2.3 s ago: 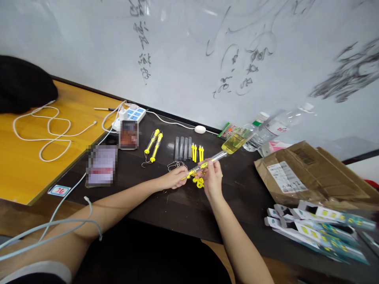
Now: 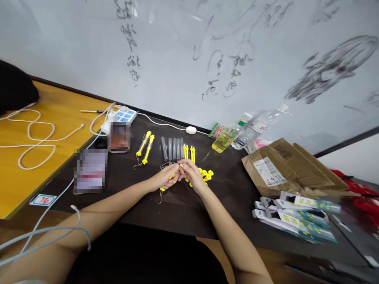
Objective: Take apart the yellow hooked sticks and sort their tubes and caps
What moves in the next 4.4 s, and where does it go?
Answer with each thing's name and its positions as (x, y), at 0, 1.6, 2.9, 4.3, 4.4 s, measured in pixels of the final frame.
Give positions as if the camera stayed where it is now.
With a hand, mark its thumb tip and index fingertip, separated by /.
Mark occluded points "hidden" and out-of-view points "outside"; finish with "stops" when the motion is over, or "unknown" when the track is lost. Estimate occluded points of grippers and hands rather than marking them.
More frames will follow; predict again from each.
yellow end cap: hidden (184, 175) (199, 160) hidden hidden
left hand: (181, 165)/(181, 174) (180, 175)/(182, 178) (180, 170)/(181, 170) (180, 166)/(181, 164) (181, 166)/(182, 164)
right hand: (183, 167)/(179, 165) (184, 172)/(187, 177) (200, 163)/(198, 160) (179, 176)/(179, 171) (180, 175)/(179, 170)

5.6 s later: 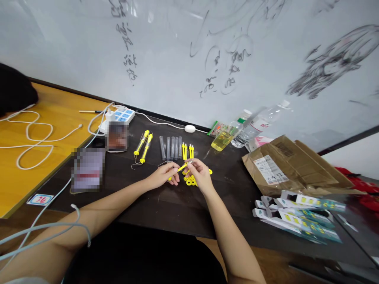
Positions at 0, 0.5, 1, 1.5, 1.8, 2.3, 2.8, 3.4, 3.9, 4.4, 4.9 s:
yellow plastic stick with spring: (179, 170) (183, 169) (183, 168) (172, 156) (168, 162) (167, 168) (170, 172) (171, 171) (172, 175) stops
yellow end cap: (170, 179) (175, 179) (176, 180) (175, 170) (178, 169) (179, 170) hidden hidden hidden hidden hidden
metal hook: hidden hidden hidden (175, 179) hidden hidden hidden (180, 169) hidden hidden hidden
left hand: (179, 169)/(180, 171) (181, 174)/(180, 177) (181, 175)/(182, 177) (177, 166)/(174, 167) (179, 167)/(175, 168) (177, 171)/(175, 183) (177, 176)/(180, 172) (174, 174)/(178, 171) (178, 177)/(180, 173) stops
right hand: (188, 164)/(186, 163) (192, 162)/(189, 161) (184, 167)/(181, 168) (176, 174)/(177, 173) (179, 170)/(179, 172) (181, 169)/(182, 175) (178, 172)/(180, 177) (184, 165)/(183, 171) (181, 170)/(184, 173) (181, 167)/(180, 176) (180, 168)/(180, 175)

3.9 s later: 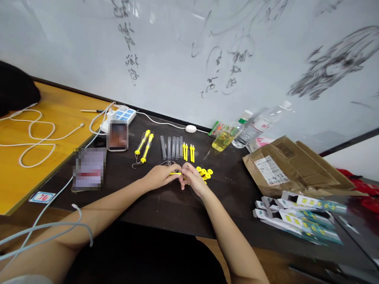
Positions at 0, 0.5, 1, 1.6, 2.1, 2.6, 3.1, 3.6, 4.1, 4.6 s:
right hand: (181, 169)/(184, 172) (181, 167)/(181, 176) (180, 167)/(181, 174) (179, 170)/(179, 176) (178, 173)/(178, 177) (180, 166)/(178, 178) (181, 166)/(181, 178) (181, 166)/(178, 173) (181, 168)/(176, 173) (181, 168)/(174, 172)

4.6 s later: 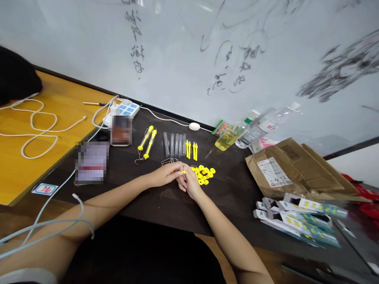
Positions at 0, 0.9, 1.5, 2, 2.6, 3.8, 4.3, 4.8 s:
yellow plastic stick with spring: (176, 174) (172, 166) (173, 167) (174, 168) (166, 156) (172, 164) (174, 165) (185, 157)
yellow end cap: hidden hidden hidden hidden hidden (172, 161) (173, 165) (181, 165)
left hand: (184, 173)/(181, 176) (179, 166)/(179, 166) (179, 166)/(187, 160) (180, 168)/(179, 171) (171, 153)/(175, 153) (176, 153)/(175, 157) (177, 154)/(182, 158) (182, 164)/(184, 164)
right hand: (185, 166)/(178, 170) (181, 166)/(181, 174) (182, 166)/(185, 177) (182, 167)/(185, 177) (180, 168)/(184, 178) (169, 177)/(170, 179) (171, 175)/(171, 178) (178, 169)/(182, 174)

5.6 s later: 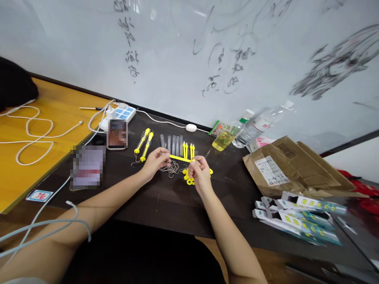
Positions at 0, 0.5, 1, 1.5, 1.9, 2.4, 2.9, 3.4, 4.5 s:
yellow plastic stick with spring: (179, 159) (169, 165) (173, 169) (198, 156) stops
yellow end cap: (193, 161) (198, 169) hidden hidden hidden hidden hidden hidden hidden
yellow hooked stick with tube and caps: (147, 147) (147, 147) (147, 147) (147, 147) (147, 147) (147, 147) (147, 147) (150, 143) (166, 141)
left hand: (171, 154)/(168, 154) (169, 149)/(170, 153) (173, 155)/(176, 154) (175, 158)/(177, 161) (175, 162)/(177, 168) (173, 164)/(173, 168) (159, 151)/(159, 153) (149, 151)/(146, 147) (161, 150)/(162, 141)
right hand: (190, 162)/(194, 161) (198, 169)/(198, 172) (189, 165)/(189, 171) (196, 158)/(198, 165) (197, 154)/(199, 159) (181, 164)/(181, 167) (176, 172)/(179, 183) (172, 174)/(177, 184) (174, 173)/(172, 177)

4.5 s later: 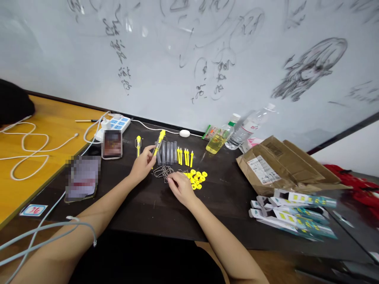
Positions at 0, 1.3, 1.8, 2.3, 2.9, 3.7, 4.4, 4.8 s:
yellow hooked stick with tube and caps: (157, 148) (163, 176) (156, 176) (155, 177) stops
left hand: (155, 156)/(156, 147) (172, 180)/(175, 171) stops
right hand: (169, 178)/(167, 182) (175, 173)/(175, 170) (179, 169)/(180, 174) (177, 171)/(182, 180) (180, 170)/(180, 176) (178, 170)/(180, 177) (178, 170)/(180, 178) (177, 173)/(178, 175)

